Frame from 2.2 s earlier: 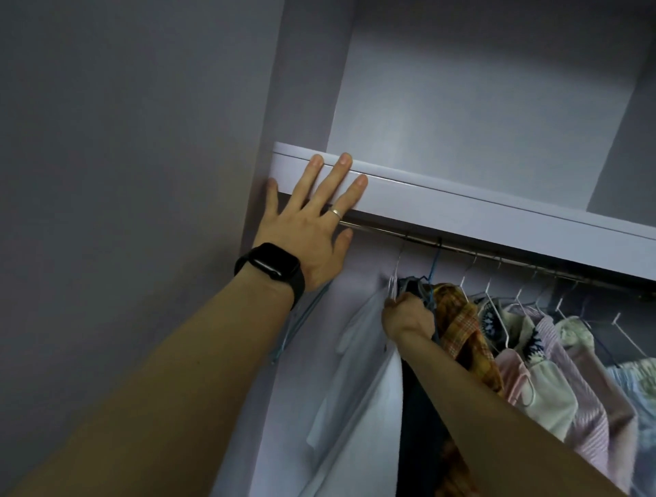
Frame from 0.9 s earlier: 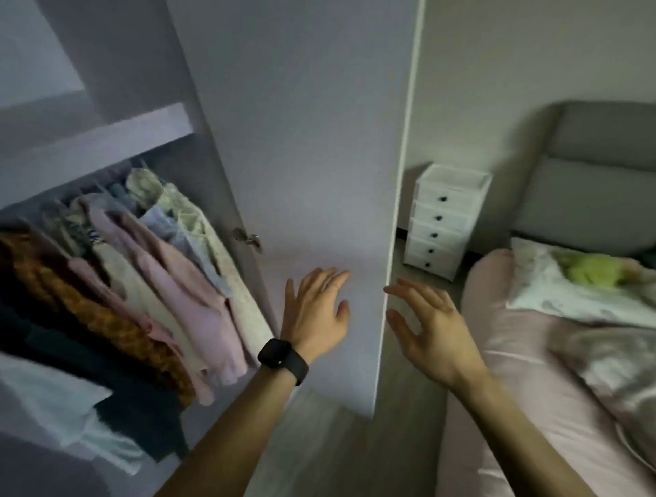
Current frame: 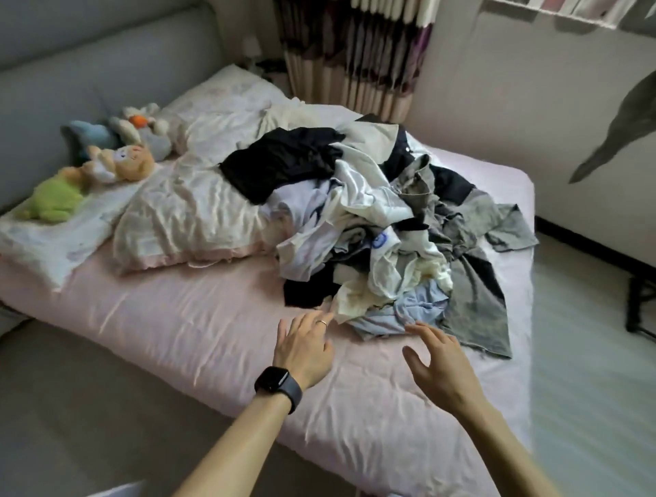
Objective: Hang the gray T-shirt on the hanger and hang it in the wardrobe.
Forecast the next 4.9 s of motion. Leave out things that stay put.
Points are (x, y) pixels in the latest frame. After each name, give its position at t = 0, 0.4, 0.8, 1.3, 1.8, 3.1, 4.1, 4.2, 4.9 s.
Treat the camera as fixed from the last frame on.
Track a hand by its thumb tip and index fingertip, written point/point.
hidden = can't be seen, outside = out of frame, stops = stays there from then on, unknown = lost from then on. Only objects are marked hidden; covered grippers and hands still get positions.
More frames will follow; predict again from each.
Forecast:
gray T-shirt with dog print: (405, 313) (405, 313) (405, 313) (384, 346) (370, 361) (293, 392) (88, 452) (80, 466) outside
left hand: (327, 337)/(332, 309) (347, 315)/(348, 298) (326, 341)/(321, 327) (324, 348)/(321, 334) (353, 339)/(348, 337) (245, 370)/(242, 356) outside outside outside
right hand: (405, 352)/(404, 329) (419, 307)/(423, 296) (389, 330)/(401, 310) (381, 355)/(394, 360) (398, 323)/(408, 333) (332, 362)/(309, 322) outside outside outside

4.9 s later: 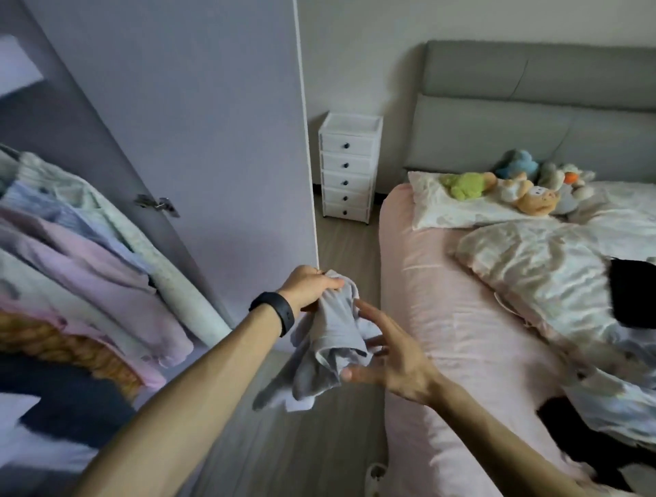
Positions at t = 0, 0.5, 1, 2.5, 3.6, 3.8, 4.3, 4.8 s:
gray T-shirt with dog print: (323, 343) (290, 341) (195, 356) outside outside outside outside outside
left hand: (346, 280)/(336, 287) (227, 303)/(234, 314) (119, 382)/(132, 380) outside outside outside outside outside
right hand: (343, 367)/(351, 309) (263, 271)/(263, 277) (194, 272)/(190, 275) outside outside outside outside outside

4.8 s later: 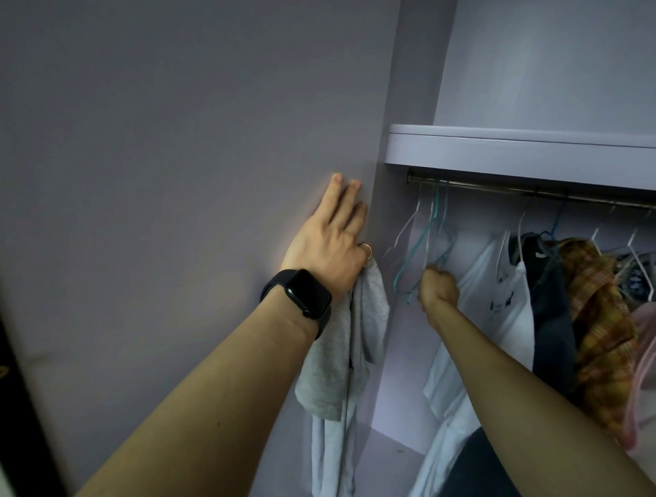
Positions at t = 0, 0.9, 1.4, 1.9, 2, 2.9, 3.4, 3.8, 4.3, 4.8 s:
gray T-shirt with dog print: (340, 364) (465, 399) outside outside outside outside outside outside outside outside
light blue wire hanger: (439, 256) (595, 320) outside outside outside outside outside outside outside outside
left hand: (369, 253)/(371, 231) (482, 314)/(475, 331) outside outside outside outside outside outside outside outside
right hand: (431, 270)/(422, 281) outside outside outside outside unknown

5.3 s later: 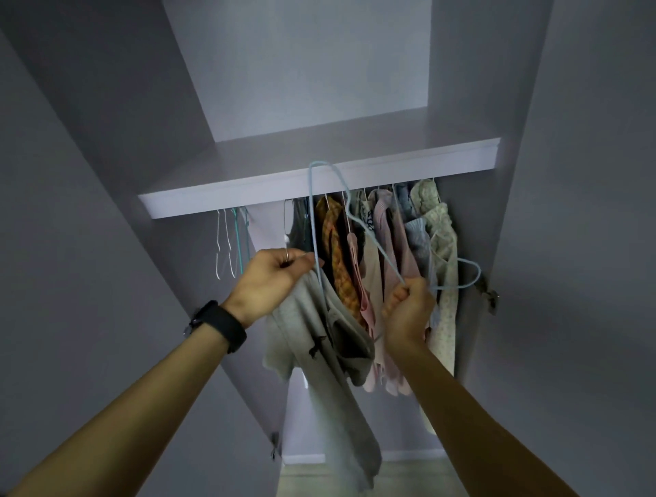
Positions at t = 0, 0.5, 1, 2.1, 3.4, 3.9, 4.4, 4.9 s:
gray T-shirt with dog print: (323, 354) (306, 336) (352, 343) (299, 388) (248, 333) (262, 301) (267, 290) (232, 261)
light blue wire hanger: (364, 261) (377, 299) (332, 256) (306, 303) (247, 259) (250, 231) stops
left hand: (311, 254)/(316, 268) (253, 216)/(252, 225) (287, 268)/(297, 280) (305, 291)/(309, 303) (195, 213)/(186, 178) (197, 206)/(186, 181) (196, 207)/(184, 183) (258, 296)/(254, 259)
right hand: (402, 285)/(408, 301) (382, 293)/(388, 315) (331, 240)/(357, 256) (366, 326)/(363, 325) (261, 268)/(264, 273) (258, 241)/(262, 240) (263, 260)/(276, 250) (268, 309)/(274, 294)

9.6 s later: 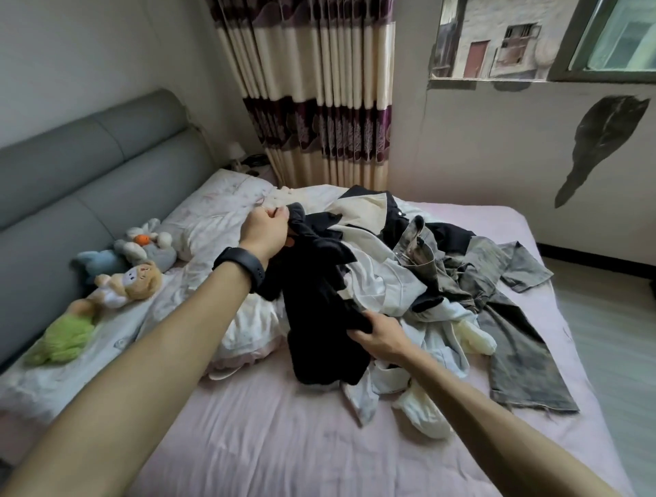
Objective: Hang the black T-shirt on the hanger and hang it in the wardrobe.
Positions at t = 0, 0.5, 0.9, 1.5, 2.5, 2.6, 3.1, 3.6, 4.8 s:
black T-shirt: (320, 307) (350, 309) (360, 317) (326, 321) (287, 335) (278, 335) (208, 426) outside hidden
left hand: (281, 205)/(287, 224) (327, 281)/(310, 249) (368, 266)/(364, 257) (317, 299)/(309, 286) (223, 319)/(222, 308) (228, 310)/(222, 293) (144, 345)/(140, 348) unknown
right hand: (348, 332)/(357, 327) (354, 277)/(355, 264) (374, 285)/(382, 258) (359, 261)/(361, 262) (344, 275)/(345, 280) (333, 277)/(336, 274) (230, 443)/(256, 432) outside unknown

